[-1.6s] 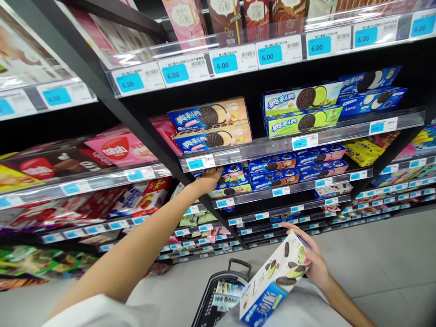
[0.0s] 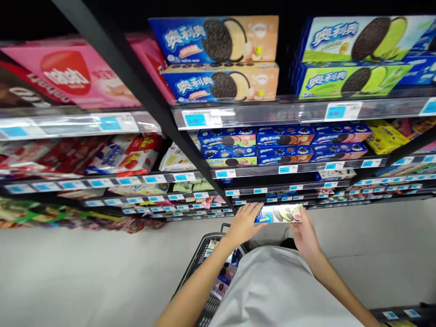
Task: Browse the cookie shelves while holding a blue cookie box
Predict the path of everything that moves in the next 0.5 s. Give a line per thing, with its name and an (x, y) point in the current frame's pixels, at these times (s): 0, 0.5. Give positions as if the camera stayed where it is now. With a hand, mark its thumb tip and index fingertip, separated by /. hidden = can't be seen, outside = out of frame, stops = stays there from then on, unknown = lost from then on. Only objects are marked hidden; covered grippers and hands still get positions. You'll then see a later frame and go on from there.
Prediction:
blue and white Oreo Thins cookie box: (278, 213) (265, 222)
left hand: (266, 223)/(265, 204) (250, 230)/(241, 216)
right hand: (301, 205)/(296, 205) (290, 211)/(289, 216)

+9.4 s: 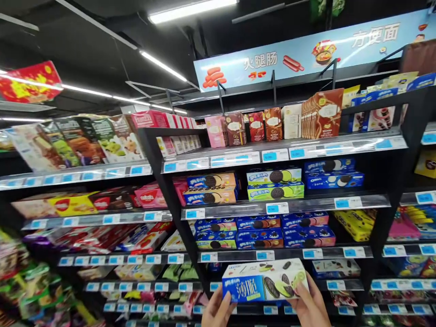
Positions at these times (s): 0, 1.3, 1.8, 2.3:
blue and white Oreo Thins cookie box: (264, 282) (259, 280) (240, 251) (239, 238)
left hand: (232, 288)/(225, 284) (230, 248)/(231, 246) (191, 230)/(190, 218) (198, 236)/(191, 218)

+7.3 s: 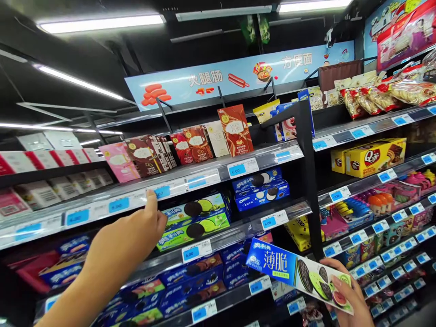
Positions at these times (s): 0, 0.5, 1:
blue and white Oreo Thins cookie box: (298, 273) (326, 278) (390, 307)
left hand: (138, 232)/(154, 216) (219, 229)/(217, 202) (259, 252)/(266, 223)
right hand: (331, 272)/(324, 262) (359, 279)/(350, 268) (429, 318)/(410, 302)

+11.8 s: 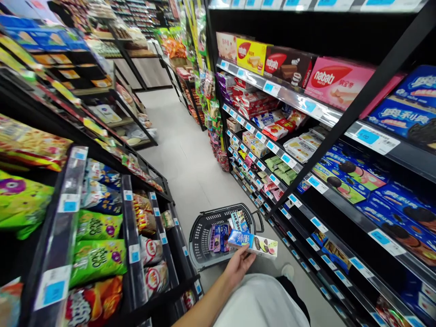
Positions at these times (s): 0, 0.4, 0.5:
blue and white Oreo Thins cookie box: (253, 243) (260, 242) (264, 242)
left hand: (249, 246)/(248, 243) (257, 246)/(258, 244) (261, 246)/(262, 243)

